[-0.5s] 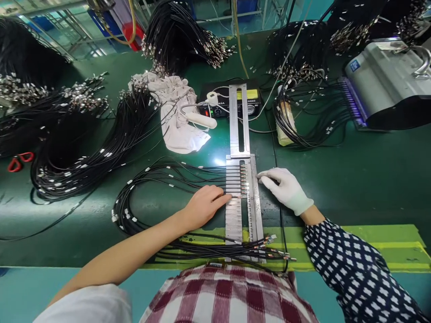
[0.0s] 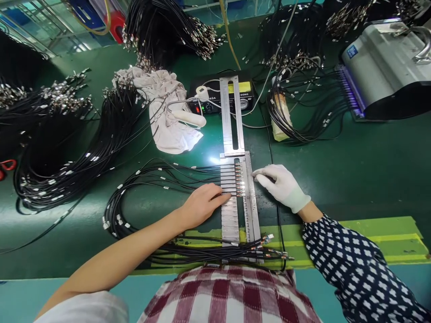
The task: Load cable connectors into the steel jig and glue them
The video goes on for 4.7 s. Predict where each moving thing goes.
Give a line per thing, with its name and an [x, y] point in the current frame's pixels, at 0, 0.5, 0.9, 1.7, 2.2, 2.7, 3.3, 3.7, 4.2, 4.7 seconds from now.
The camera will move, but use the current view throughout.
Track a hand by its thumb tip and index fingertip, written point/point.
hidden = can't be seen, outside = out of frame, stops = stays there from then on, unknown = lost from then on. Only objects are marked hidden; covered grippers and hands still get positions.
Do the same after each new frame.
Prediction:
black cable with metal connector: [230, 195] [230, 193] [228, 193] [228, 182] stops
black cable with metal connector: hidden hidden hidden hidden hidden hidden hidden [206, 201] [206, 202] [225, 188]
looped bundle of black cables: [125, 235] [125, 235] [125, 235] [125, 235] [125, 235] [144, 241] [133, 210] stops
left hand: [222, 199]/[229, 196] [222, 200]/[231, 196] [218, 199]/[229, 196] [231, 207]/[237, 200] [237, 194]/[235, 188] [202, 236]/[201, 234] [174, 211]/[181, 214] [181, 201]/[185, 201] [182, 205]/[182, 206] [215, 191]/[220, 190]
right hand: [258, 175]/[253, 177] [258, 175]/[253, 177] [258, 175]/[253, 177] [242, 186]/[245, 171] [246, 165]/[246, 156] [250, 164]/[249, 157] [250, 164]/[248, 158] [259, 166]/[255, 160] [257, 167]/[252, 162] [257, 167]/[252, 163]

